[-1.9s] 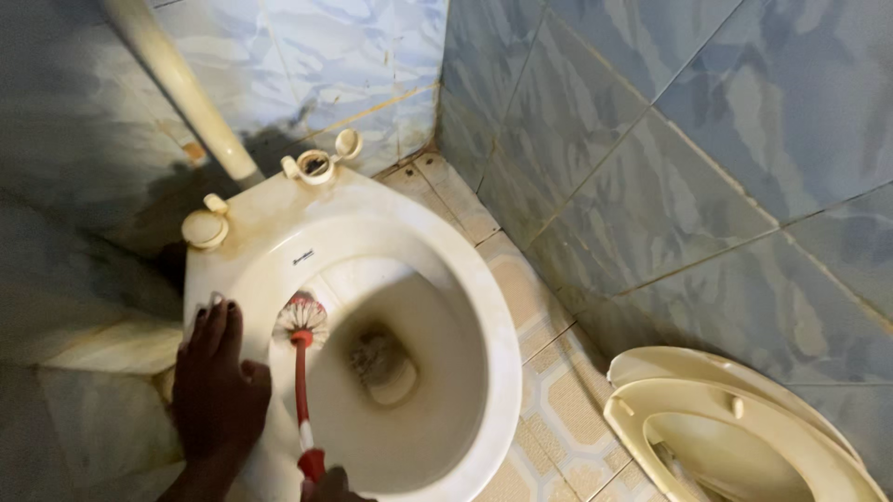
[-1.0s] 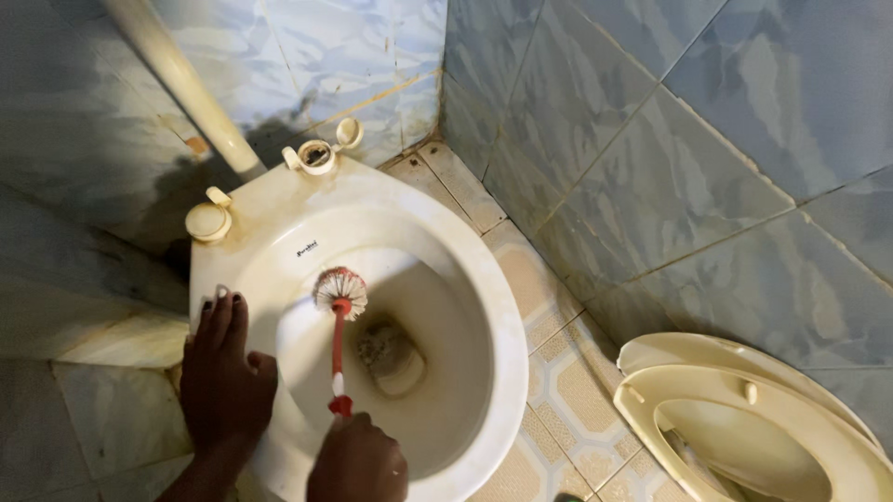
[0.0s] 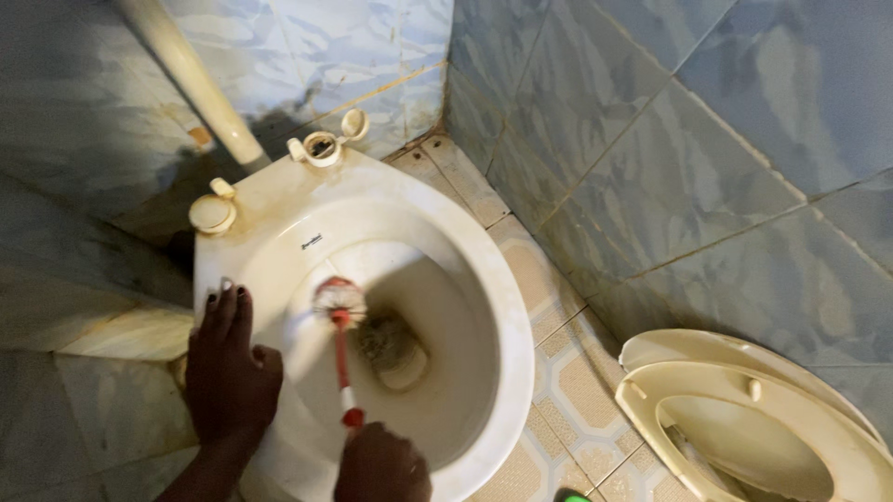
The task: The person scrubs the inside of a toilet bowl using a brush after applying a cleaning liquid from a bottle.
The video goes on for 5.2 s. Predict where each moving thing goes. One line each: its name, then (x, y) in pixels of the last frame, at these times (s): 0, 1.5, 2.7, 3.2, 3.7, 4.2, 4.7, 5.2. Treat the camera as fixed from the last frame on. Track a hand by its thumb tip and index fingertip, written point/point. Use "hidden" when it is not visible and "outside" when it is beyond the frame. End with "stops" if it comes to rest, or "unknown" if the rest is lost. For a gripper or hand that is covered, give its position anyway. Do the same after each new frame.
red and white toilet brush: (342, 351) (371, 340) (425, 373) (405, 366) (413, 375) (428, 353) (430, 369) (421, 357)
left hand: (256, 348)/(239, 288) (260, 355)/(242, 298) (272, 354)/(255, 304) stops
right hand: (358, 436)/(372, 450) (412, 390)/(390, 382) (342, 434)/(379, 460) (337, 455)/(374, 461) (328, 392)/(343, 408) (412, 264)/(426, 306) (470, 299)/(465, 332) (484, 303)/(469, 333)

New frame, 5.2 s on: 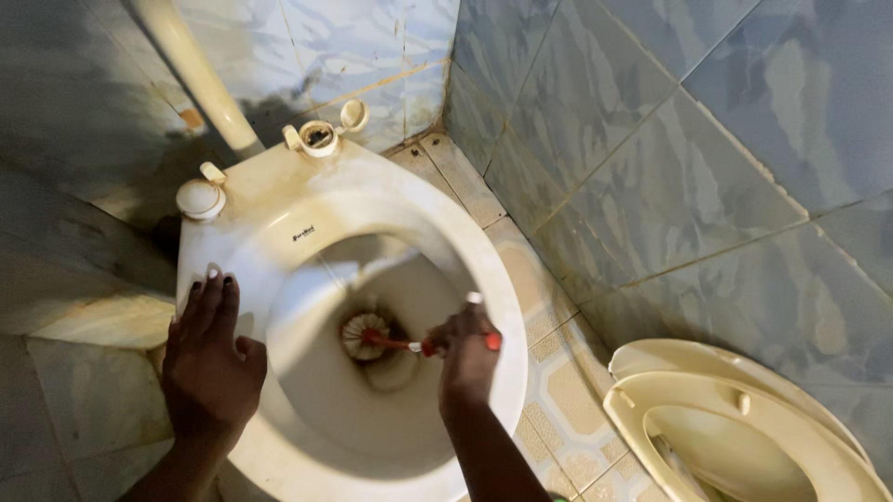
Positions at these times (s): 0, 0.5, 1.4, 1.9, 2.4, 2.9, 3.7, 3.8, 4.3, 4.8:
red and white toilet brush: (403, 344) (409, 364) (403, 406) (369, 359) (349, 353) (351, 359) (380, 349) (374, 353) (352, 348) (360, 358)
right hand: (471, 293)/(454, 323) (466, 327)/(450, 348) (437, 464)/(423, 432) (375, 396)/(377, 414) (350, 434)/(366, 436) (352, 411)/(360, 436) (393, 374)/(389, 399) (389, 372)/(376, 399) (370, 407)/(382, 418) (370, 410)/(385, 420)

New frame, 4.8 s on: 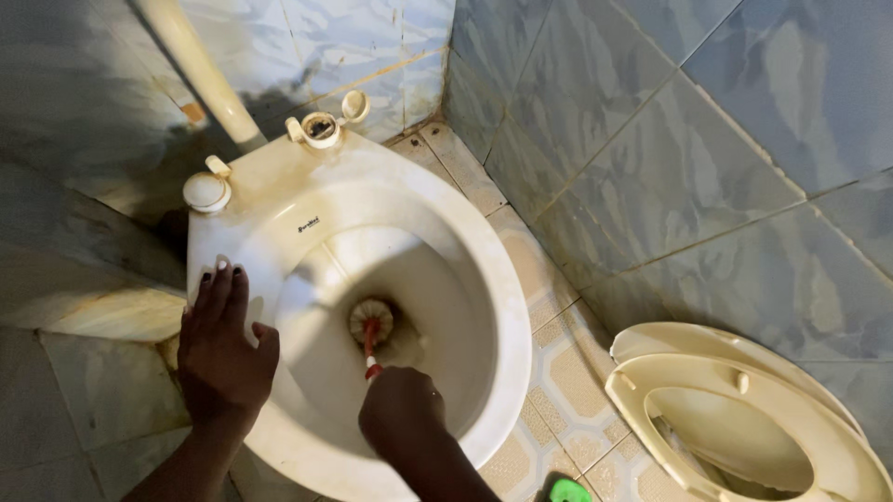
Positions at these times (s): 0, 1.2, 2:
red and white toilet brush: (370, 347) (393, 352) (429, 347)
right hand: (381, 397)/(395, 406) (433, 380)/(444, 383) (433, 275)/(440, 299)

